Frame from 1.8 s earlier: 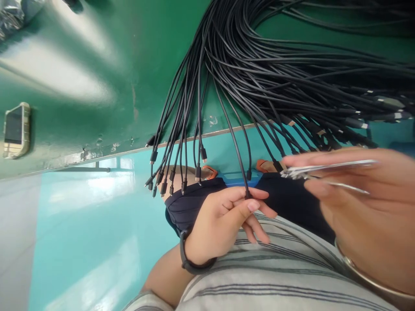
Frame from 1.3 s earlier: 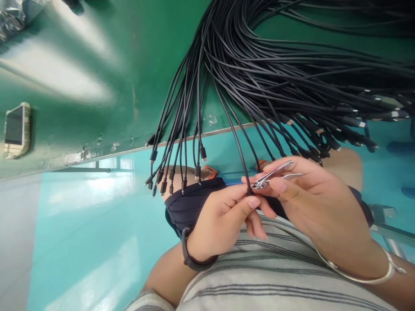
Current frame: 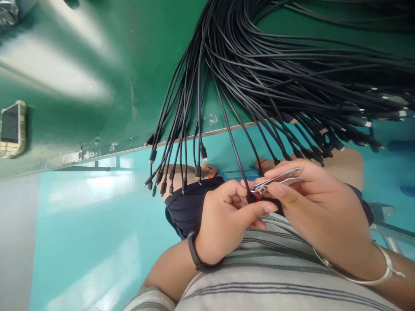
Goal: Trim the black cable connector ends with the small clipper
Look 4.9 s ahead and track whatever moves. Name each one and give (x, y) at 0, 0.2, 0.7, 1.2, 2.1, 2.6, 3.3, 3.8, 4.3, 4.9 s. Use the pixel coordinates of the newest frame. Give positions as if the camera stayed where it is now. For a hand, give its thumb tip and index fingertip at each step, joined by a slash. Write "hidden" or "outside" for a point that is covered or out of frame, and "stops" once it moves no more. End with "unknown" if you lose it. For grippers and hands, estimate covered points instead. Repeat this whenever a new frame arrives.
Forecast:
small silver nail clipper: (274, 181) (276, 173) (251, 164) (320, 118) (336, 129) (315, 153) (248, 132) (246, 133) (248, 133) (243, 138)
bunch of black cables: (184, 117) (184, 117) (184, 117) (191, 99) (201, 118) (207, 119) (209, 113) stops
left hand: (281, 204)/(255, 205) (277, 199)/(256, 207) (230, 179)/(213, 180) (190, 116)/(186, 89) (188, 164)/(174, 173) (216, 148)/(221, 155) (234, 146)/(239, 153) (232, 150)/(238, 150) (232, 149)/(238, 153) (237, 148)/(235, 155)
right hand: (264, 179)/(263, 180) (272, 176)/(269, 173) (246, 167)/(246, 165) (308, 129)/(308, 120) (319, 135)/(324, 127) (295, 154)/(301, 148) (247, 129)/(248, 130) (241, 129)/(242, 133) (243, 129)/(244, 133) (235, 137)/(238, 137)

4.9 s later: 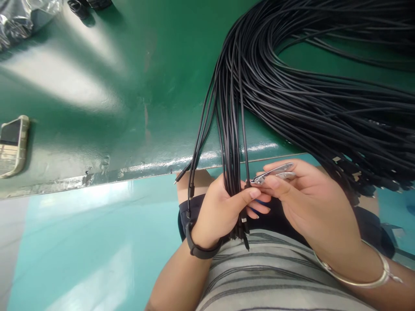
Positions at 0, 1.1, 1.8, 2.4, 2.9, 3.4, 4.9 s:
small silver nail clipper: (272, 174) (270, 173) (271, 173) (283, 185) (296, 197) (288, 194) (288, 197)
bunch of black cables: (231, 143) (231, 143) (231, 144) (234, 151) (234, 154) (235, 155) (235, 158)
left hand: (266, 185)/(260, 189) (265, 186)/(259, 188) (264, 185)/(257, 187) (258, 204)/(255, 198) (270, 205)/(258, 205) (277, 209)/(267, 208) (286, 210)/(270, 211)

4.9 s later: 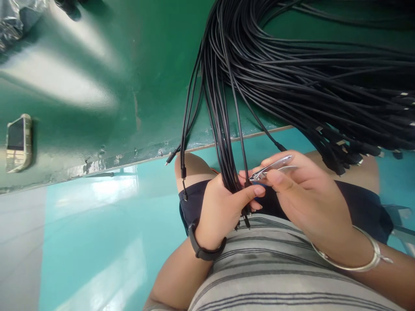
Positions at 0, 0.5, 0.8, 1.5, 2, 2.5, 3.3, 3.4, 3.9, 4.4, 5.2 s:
small silver nail clipper: (269, 168) (290, 155) (299, 162) (284, 182) (293, 185) (298, 186) (296, 181) (294, 181) (311, 180) (334, 180) (275, 176)
bunch of black cables: (222, 138) (223, 141) (224, 144) (223, 145) (227, 145) (228, 144) (223, 141) (222, 141) (227, 142) (228, 143) (224, 143)
left hand: (270, 182)/(256, 186) (252, 189)/(246, 190) (267, 201)/(247, 185) (272, 200)/(265, 203) (269, 205)/(275, 211) (273, 209)/(274, 213) (287, 196)/(268, 200) (286, 196)/(269, 199) (266, 191)/(260, 196) (268, 190)/(266, 192) (267, 192)/(267, 194)
right hand: (266, 169)/(263, 166) (282, 161)/(283, 156) (287, 166)/(281, 160) (280, 182)/(277, 180) (292, 188)/(291, 182) (293, 187)/(296, 182) (284, 180)/(288, 180) (284, 179)/(286, 179) unknown

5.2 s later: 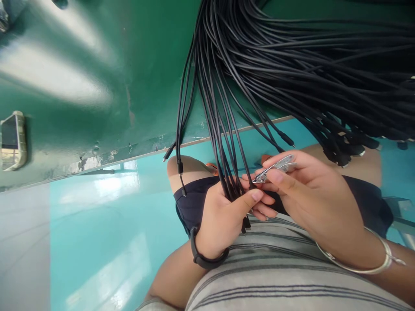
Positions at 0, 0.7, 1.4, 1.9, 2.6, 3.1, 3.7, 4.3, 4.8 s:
small silver nail clipper: (272, 169) (276, 166) (279, 165) (273, 166) (271, 165) (302, 164) (288, 174) stops
left hand: (265, 186)/(264, 188) (272, 188)/(245, 190) (262, 180)/(256, 180) (256, 181)/(262, 180) (256, 180)/(263, 184) (262, 192)/(256, 191) (261, 196)/(250, 196) (264, 194)/(263, 194) (265, 194)/(263, 195)
right hand: (265, 170)/(265, 169) (269, 168)/(271, 167) (271, 164)/(274, 164) (265, 163)/(265, 163) (265, 161)/(263, 164) (284, 164)/(285, 154) (280, 177)/(283, 173) (278, 177)/(279, 174) (278, 176)/(278, 176)

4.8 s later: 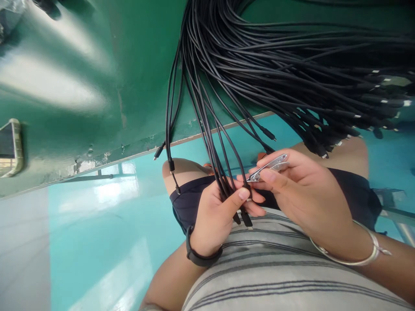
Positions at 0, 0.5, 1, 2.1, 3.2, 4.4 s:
small silver nail clipper: (267, 168) (268, 169) (261, 174) (271, 168) (265, 168) (272, 174)
left hand: (250, 186)/(249, 188) (254, 188)/(258, 186) (255, 186)/(256, 186) (245, 184)/(257, 186) (256, 184)/(256, 189) (265, 186)/(259, 193)
right hand: (259, 168)/(260, 168) (263, 170)/(262, 166) (249, 175)/(254, 174) (267, 177)/(263, 163) (260, 175)/(259, 168) (259, 178)/(264, 174)

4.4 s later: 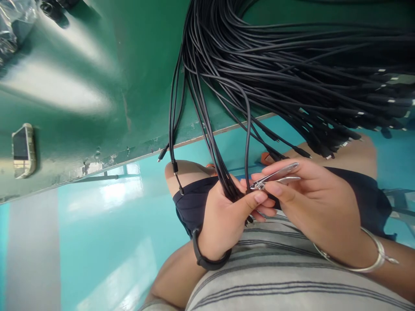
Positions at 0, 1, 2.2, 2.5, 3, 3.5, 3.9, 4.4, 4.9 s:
small silver nail clipper: (274, 176) (287, 164) (265, 169) (262, 173) (264, 173) (264, 172) (266, 170) (277, 171) (259, 164)
left hand: (268, 187)/(262, 194) (257, 188)/(256, 194) (262, 192)/(248, 193) (259, 191)/(255, 193) (255, 189)/(259, 191) (255, 188)/(259, 189) (248, 184)/(248, 176) (247, 184)/(248, 186) (245, 182)/(253, 183)
right hand: (262, 180)/(266, 176) (267, 172)/(270, 167) (258, 169)/(260, 170) (255, 173)/(254, 171) (255, 174)/(254, 170) (256, 170)/(257, 170) (255, 174)/(254, 170) (265, 171)/(265, 167) (251, 163)/(250, 162)

